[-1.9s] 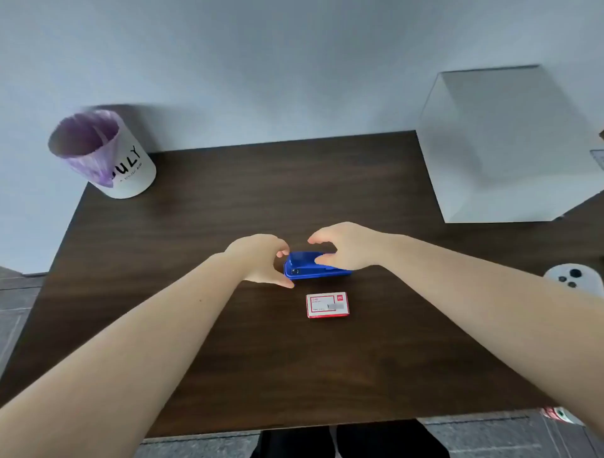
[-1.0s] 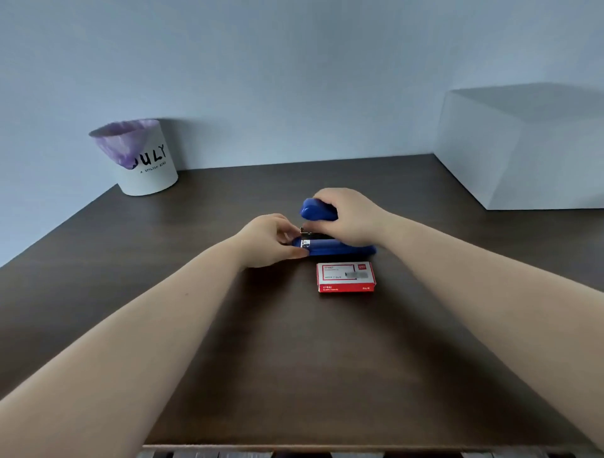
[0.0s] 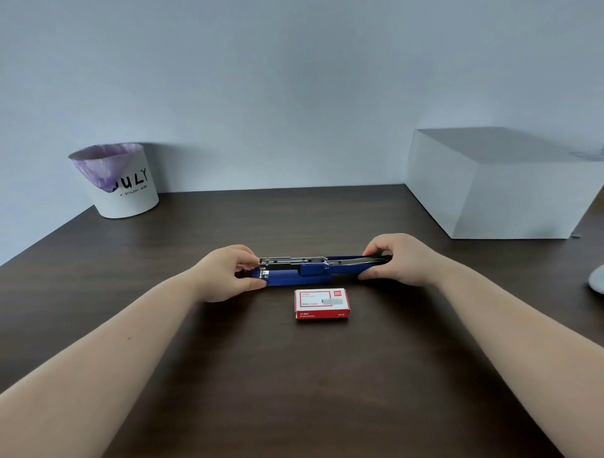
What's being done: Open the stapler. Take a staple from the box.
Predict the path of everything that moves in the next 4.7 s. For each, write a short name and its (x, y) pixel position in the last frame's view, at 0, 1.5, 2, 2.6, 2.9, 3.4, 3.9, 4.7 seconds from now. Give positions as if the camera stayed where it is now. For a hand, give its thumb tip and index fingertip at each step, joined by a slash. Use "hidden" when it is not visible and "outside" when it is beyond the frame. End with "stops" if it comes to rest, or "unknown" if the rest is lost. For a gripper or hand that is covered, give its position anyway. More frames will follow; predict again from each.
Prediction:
blue stapler: (316, 270) (349, 260) stops
red and white staple box: (322, 303) (303, 277) (298, 278) (325, 262) (329, 261) (319, 259) (309, 267) (301, 267)
small silver strip of staples: hidden hidden hidden hidden hidden hidden (337, 266) (362, 263)
left hand: (264, 285)/(262, 272) (301, 298)/(296, 269) (298, 292)/(297, 262) (329, 275)/(328, 238) (333, 253)/(337, 214) (313, 254)/(311, 218) (298, 274)/(298, 248) (288, 277)/(287, 258)
right hand: (359, 278)/(362, 264) (336, 281)/(320, 263) (328, 281)/(323, 275) (344, 262)/(326, 269) (341, 268)/(324, 267) (336, 276)/(330, 267) (343, 276)/(341, 271) (358, 273)/(344, 259)

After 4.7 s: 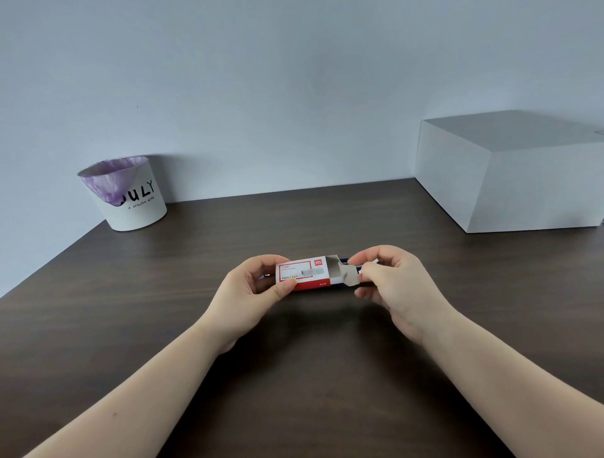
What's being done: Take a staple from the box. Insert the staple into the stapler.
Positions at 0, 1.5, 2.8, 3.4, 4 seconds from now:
blue stapler: (346, 263) (346, 263) (346, 263) (346, 263) (291, 277)
red and white staple box: (305, 273) (308, 271) (308, 306) stops
small silver strip of staples: (369, 265) hidden (363, 275) (316, 266) (287, 254)
left hand: (292, 284)/(290, 264) (297, 286)/(292, 262) (299, 317)/(297, 288) (285, 292)/(284, 288) (257, 284)/(255, 278)
right hand: (365, 276)/(350, 262) (339, 265)/(325, 261) (352, 282)/(343, 277) (306, 252)/(304, 261) (281, 264)/(286, 256)

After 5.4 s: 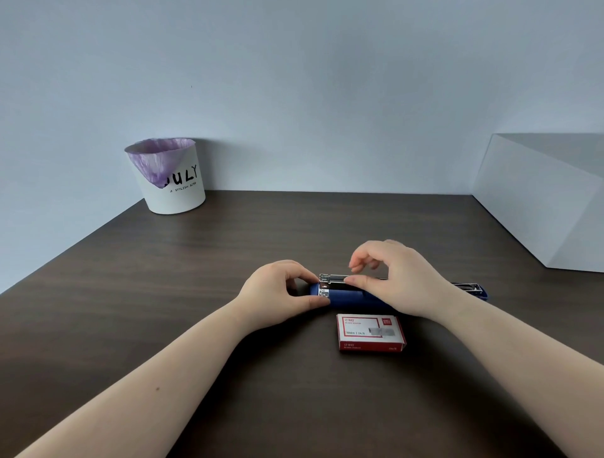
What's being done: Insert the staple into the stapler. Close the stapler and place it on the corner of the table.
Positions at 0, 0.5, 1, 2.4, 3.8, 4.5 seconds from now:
blue stapler: (359, 297) (355, 297) (384, 296) (353, 284) (468, 196) (469, 183)
left hand: (327, 300)/(322, 284) (327, 304)/(323, 284) (326, 305)/(321, 284) (321, 296)/(312, 279) (410, 207)/(401, 217) (415, 205)/(405, 213)
right hand: (347, 277)/(345, 271) (346, 282)/(340, 285) (423, 309)/(418, 285) (344, 282)/(342, 271) (469, 199)/(474, 193) (479, 195)/(479, 186)

